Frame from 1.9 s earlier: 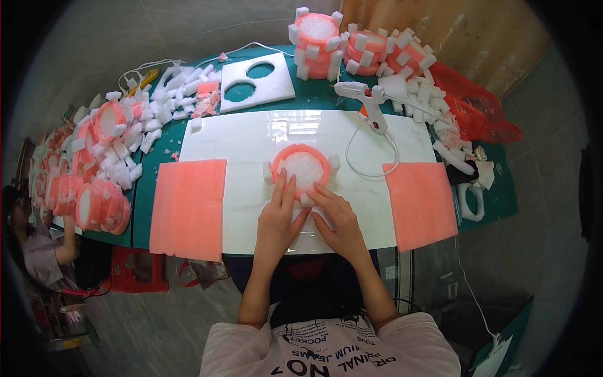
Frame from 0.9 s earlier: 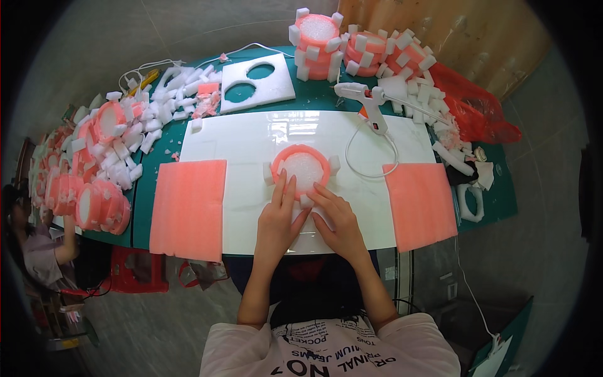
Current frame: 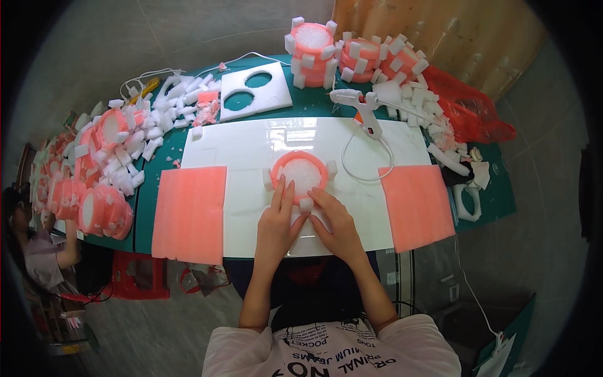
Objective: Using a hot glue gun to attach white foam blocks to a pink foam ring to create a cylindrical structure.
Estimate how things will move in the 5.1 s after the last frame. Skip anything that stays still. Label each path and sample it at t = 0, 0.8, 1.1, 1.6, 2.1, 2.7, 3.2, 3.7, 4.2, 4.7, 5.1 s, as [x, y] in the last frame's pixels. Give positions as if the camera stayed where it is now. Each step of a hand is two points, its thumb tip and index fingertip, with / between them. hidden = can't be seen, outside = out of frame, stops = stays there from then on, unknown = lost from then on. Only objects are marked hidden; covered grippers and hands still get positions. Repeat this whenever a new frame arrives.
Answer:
pink foam ring with white base and tabs: [300, 177] [306, 175] [310, 174] [303, 175] [301, 139] [308, 137] [309, 140] [305, 139] [304, 142] [301, 146] [300, 145]
white hot glue gun: [360, 105] [360, 105] [360, 105] [360, 105] [360, 105] [360, 105] [363, 101] [387, 111] [365, 144] [361, 147] [359, 148]
left hand: [306, 214]/[291, 183] [297, 217]/[296, 193] [269, 202]/[263, 179] [277, 165]/[270, 136] [284, 151]/[282, 129] [292, 149]/[290, 128] [295, 155]/[295, 135] [294, 156]/[292, 134] [287, 162]/[287, 142] stops
right hand: [312, 219]/[311, 194] [309, 221]/[311, 194] [306, 224]/[309, 195] [301, 226]/[305, 193] [316, 224]/[320, 201] [389, 147]/[397, 126] [366, 118]/[375, 114] [381, 133]/[381, 119] [360, 171]/[358, 163] [354, 173]/[356, 173] [353, 175]/[357, 173]

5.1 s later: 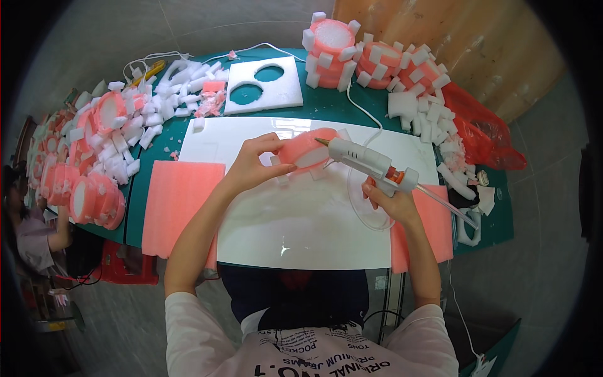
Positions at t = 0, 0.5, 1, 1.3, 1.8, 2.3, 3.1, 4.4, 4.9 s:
white hot glue gun: [372, 165] [374, 166] [371, 166] [375, 170] [393, 129] [369, 108] stops
left hand: [291, 171]/[294, 149] [292, 170]/[293, 146] [291, 167]/[292, 144] [290, 159]/[291, 139] [292, 159]/[293, 145] [292, 156]/[294, 141] [281, 148]/[289, 143] [168, 121]/[166, 114] [178, 117]/[175, 105]
right hand: [360, 189]/[364, 187] [362, 188]/[360, 183] [363, 188]/[358, 180] [370, 190]/[362, 182] [386, 141]/[385, 137] [363, 115]/[370, 114] [328, 160]/[324, 146] stops

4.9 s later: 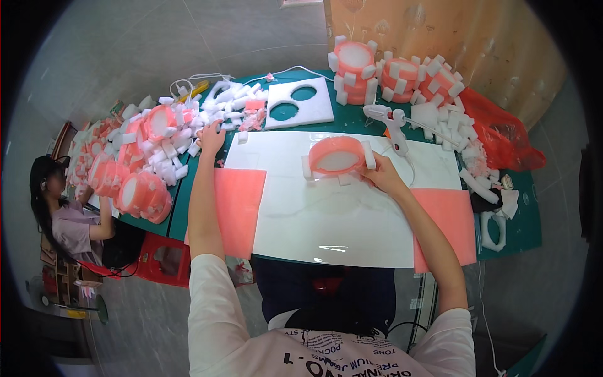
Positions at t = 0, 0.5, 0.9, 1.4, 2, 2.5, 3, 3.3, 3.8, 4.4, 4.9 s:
pink foam ring with white base and tabs: [336, 156] [337, 169] [338, 174] [341, 152] [328, 146] [330, 147] [328, 147] [328, 147] [323, 147] [332, 157] [342, 187]
small white foam block: [216, 123] [276, 107] [346, 143] [364, 138] [385, 131] [355, 130] [337, 133] [336, 133] [333, 132] [336, 137] [347, 153]
left hand: [223, 131]/[221, 121] [276, 116]/[273, 101] [347, 157]/[349, 134] [318, 151]/[324, 138] [316, 150]/[313, 130] [323, 152]/[319, 134] [326, 153]/[322, 135] [325, 153]/[323, 136] [324, 153]/[322, 135] [325, 158]/[325, 141] [331, 169]/[335, 170]
right hand: [354, 169]/[353, 153] [355, 175]/[352, 153] [356, 180]/[350, 155] [361, 163]/[358, 149] [379, 149]/[385, 142] [364, 145]/[359, 122] [351, 148]/[339, 132] [350, 149]/[337, 134] [346, 148]/[333, 132] [350, 150]/[338, 132] [352, 161]/[342, 140]

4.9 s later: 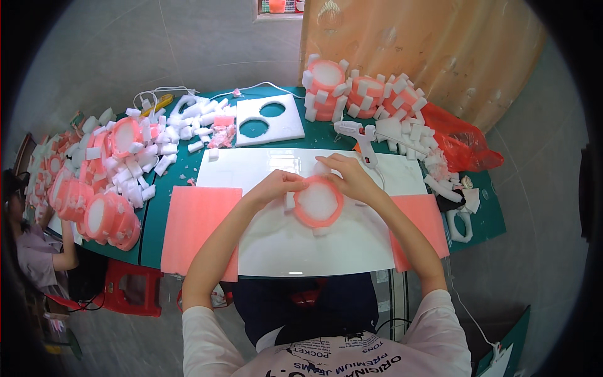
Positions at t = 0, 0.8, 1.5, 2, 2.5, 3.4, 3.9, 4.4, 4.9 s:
pink foam ring with white base and tabs: [318, 202] [315, 219] [314, 220] [315, 220] [314, 217] [307, 212] stops
small white foam block: [321, 169] [317, 185] [312, 186] [313, 187] [314, 186] [303, 181] stops
left hand: [306, 185]/[307, 186] [311, 204]/[313, 178] [309, 205]/[313, 176] [310, 204]/[311, 184] [310, 201]/[309, 183] [302, 194]/[300, 183] [300, 202]/[300, 183] [301, 201]/[300, 183] [299, 188]/[301, 182]
right hand: [325, 176]/[316, 156] [324, 194]/[312, 178] [322, 192]/[312, 181] [330, 183]/[324, 170] [326, 252]/[316, 229] [321, 244]/[318, 218] [320, 246]/[312, 213] stops

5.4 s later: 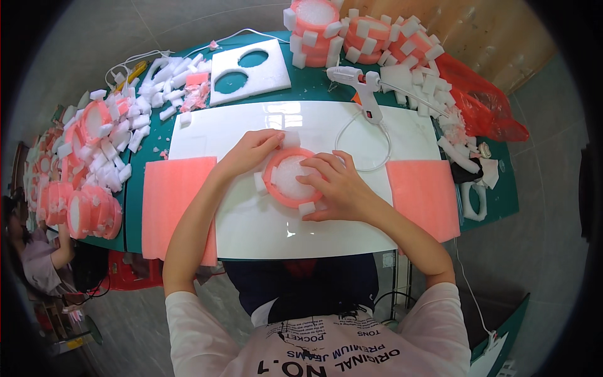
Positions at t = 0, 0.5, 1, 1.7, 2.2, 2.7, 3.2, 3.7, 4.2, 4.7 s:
left hand: [281, 135]/[281, 144] [282, 136]/[290, 131] [278, 138]/[291, 136] [282, 162]/[293, 136] [286, 157]/[295, 132] [292, 155]/[300, 130] [296, 153]/[302, 131] [293, 156]/[300, 131] [289, 157]/[296, 131] [286, 158]/[295, 132]
right hand: [307, 220]/[300, 181] [308, 220]/[300, 180] [307, 220]/[300, 181] [307, 220]/[300, 180] [304, 216]/[299, 188] [306, 211]/[305, 189] [307, 209]/[305, 189] [305, 211]/[304, 190] [303, 214]/[302, 192] [305, 215]/[300, 193]

